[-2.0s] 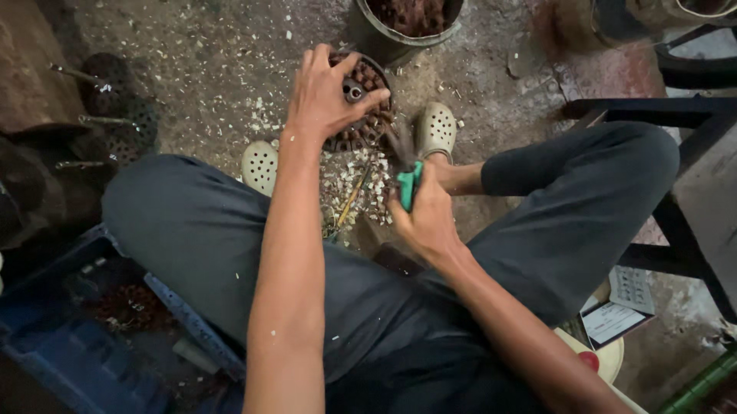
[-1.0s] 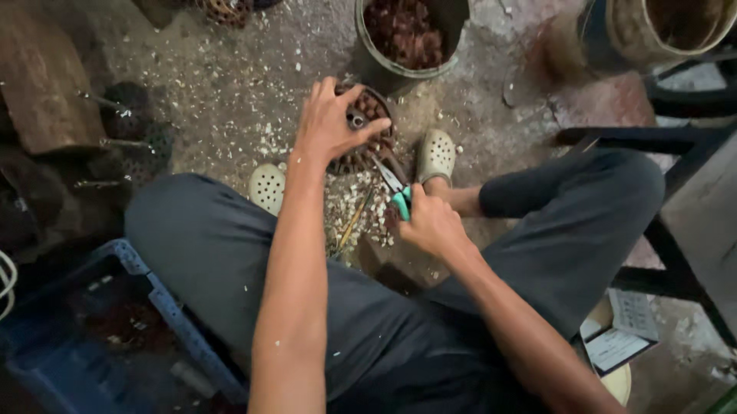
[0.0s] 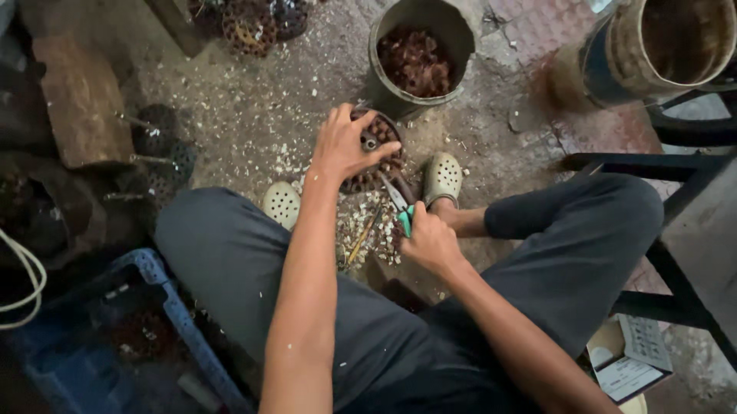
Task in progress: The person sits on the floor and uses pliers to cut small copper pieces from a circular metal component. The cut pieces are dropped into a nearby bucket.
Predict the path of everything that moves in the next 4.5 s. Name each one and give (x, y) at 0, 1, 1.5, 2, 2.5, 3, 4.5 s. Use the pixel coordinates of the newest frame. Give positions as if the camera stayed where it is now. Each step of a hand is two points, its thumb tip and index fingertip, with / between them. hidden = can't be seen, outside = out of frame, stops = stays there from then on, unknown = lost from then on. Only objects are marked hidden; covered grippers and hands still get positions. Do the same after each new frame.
green-handled pliers: (402, 209) (396, 214) (483, 204) (437, 207) (404, 257) (402, 235) (437, 210)
left hand: (396, 151)/(372, 116) (391, 153)/(369, 117) (361, 167)/(372, 107) (354, 151)/(366, 110) (353, 150)/(362, 113) (350, 147)/(360, 113) (366, 128)/(367, 157)
right hand: (409, 235)/(419, 215) (402, 239)/(415, 217) (441, 204)/(471, 188) (415, 217)/(433, 205) (422, 268)/(427, 258) (415, 256)/(420, 231) (441, 240)/(432, 220)

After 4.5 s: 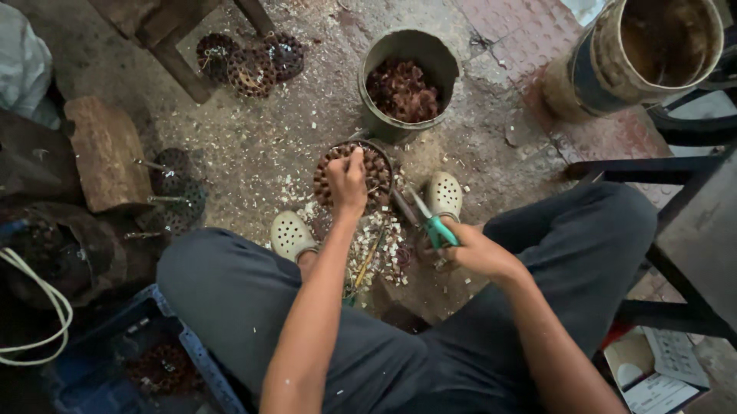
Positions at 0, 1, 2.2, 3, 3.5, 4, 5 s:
green-handled pliers: (433, 223) (398, 223) (391, 233) (429, 248) (441, 135) (436, 182) (399, 206)
left hand: (358, 150)/(361, 178) (331, 149)/(317, 148) (339, 145)/(320, 148) (336, 146)/(318, 148) (335, 147)/(322, 152) (341, 145)/(327, 145) (350, 150)/(321, 137)
right hand: (439, 252)/(430, 233) (401, 236)/(401, 235) (406, 224)/(390, 241) (435, 264)/(434, 273) (451, 157)/(457, 129) (437, 204)/(435, 194) (425, 233)/(409, 194)

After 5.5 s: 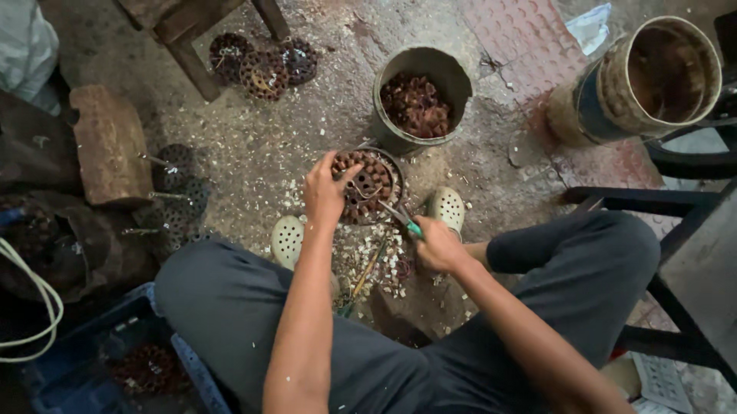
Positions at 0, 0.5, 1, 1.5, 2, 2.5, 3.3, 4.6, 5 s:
green-handled pliers: (407, 223) (408, 229) (416, 224) (415, 253) (411, 253) (407, 257) (406, 286) (430, 202) (418, 222)
left hand: (360, 164)/(333, 148) (359, 162)/(334, 151) (358, 162)/(335, 149) (360, 166)/(341, 157) (369, 166)/(342, 155) (368, 169)/(340, 159) (360, 163)/(338, 161) (351, 162)/(342, 147) (352, 163)/(358, 183)
right hand: (415, 238)/(415, 228) (409, 252)/(397, 249) (423, 246)/(412, 241) (424, 283)/(418, 276) (412, 278)/(409, 274) (407, 285)/(405, 276) (408, 316)/(410, 301) (429, 225)/(425, 220) (432, 249)/(421, 237)

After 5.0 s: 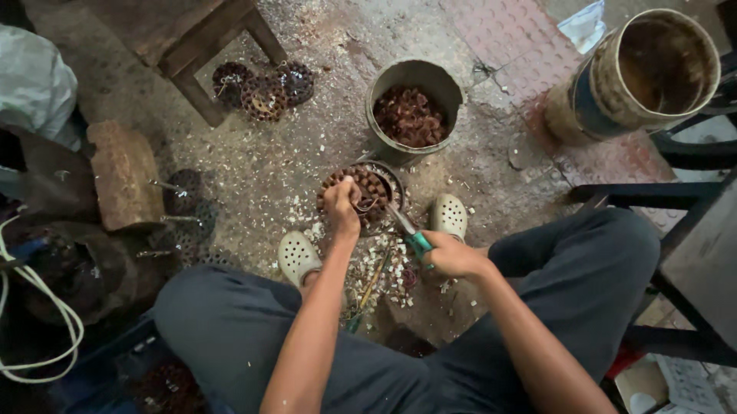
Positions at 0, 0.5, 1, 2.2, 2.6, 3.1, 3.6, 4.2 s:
green-handled pliers: (413, 235) (418, 248) (412, 256) (403, 260) (393, 254) (400, 247) (403, 241) (408, 230)
left hand: (345, 180)/(353, 199) (361, 179)/(362, 186) (367, 170)/(369, 190) (370, 162)/(369, 183) (372, 170)/(369, 187) (366, 168)/(363, 187) (371, 173)/(371, 181) (366, 174)/(361, 193)
right hand: (429, 261)/(418, 249) (428, 275)/(418, 260) (421, 282)/(409, 264) (402, 249)/(387, 257) (390, 289)/(386, 268) (409, 279)/(406, 255) (427, 249)/(403, 260) (433, 255)/(426, 225)

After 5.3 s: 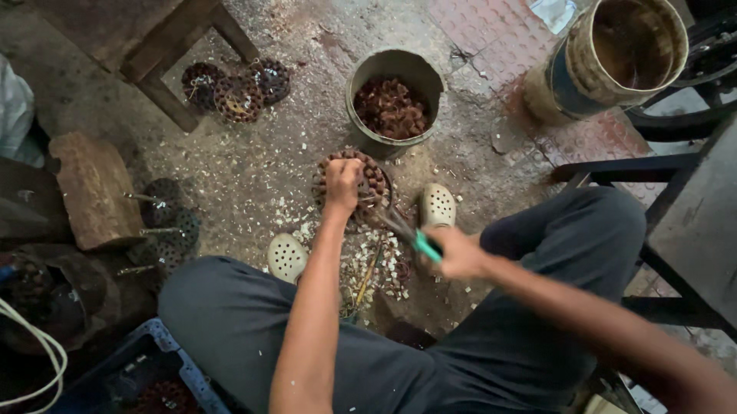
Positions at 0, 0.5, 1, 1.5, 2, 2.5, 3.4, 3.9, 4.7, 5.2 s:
green-handled pliers: (417, 239) (442, 184) (435, 136) (419, 219) (416, 218) (411, 210) (398, 207) (403, 217) (383, 249) (406, 219)
left hand: (355, 161)/(356, 179) (358, 160)/(354, 177) (357, 156)/(354, 176) (357, 158)/(355, 177) (357, 158)/(356, 178) (358, 158)/(356, 175) (356, 168)/(357, 165) (350, 167)/(345, 186) (347, 163)/(338, 183) (357, 163)/(357, 175)
right hand: (429, 271)/(423, 250) (440, 210)/(431, 190) (436, 160)/(452, 142) (435, 250)/(426, 230) (428, 243)/(419, 229) (423, 244)/(419, 206) (414, 241)/(397, 196) (403, 221)/(393, 224) (392, 228)/(383, 254) (421, 249)/(406, 214)

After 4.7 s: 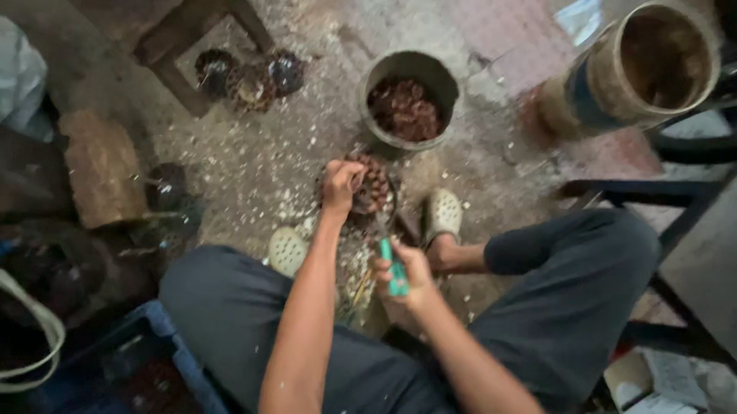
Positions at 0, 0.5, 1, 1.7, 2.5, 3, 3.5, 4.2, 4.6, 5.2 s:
green-handled pliers: (388, 253) (414, 223) (455, 234) (456, 181) (430, 219) (428, 219) (427, 214) (428, 215) (422, 226) (407, 222)
round copper-wound motor stator: (355, 189) (362, 185) (360, 180) (371, 177) (362, 185) stops
left hand: (358, 161)/(347, 180) (369, 161)/(368, 174) (369, 161)/(361, 179) (373, 159)/(364, 176) (375, 163)/(368, 180) (374, 162)/(367, 180) (374, 164)/(375, 177) (375, 165)/(361, 180) (372, 162)/(373, 174) (372, 159)/(373, 169)
right hand: (398, 232)/(387, 258) (426, 256)/(415, 218) (464, 278)/(451, 235) (455, 215)/(444, 192) (439, 245)/(427, 214) (439, 236)/(426, 219) (428, 235)/(427, 224) (441, 250)/(440, 226) (423, 220)/(408, 231) (395, 250)/(402, 236)

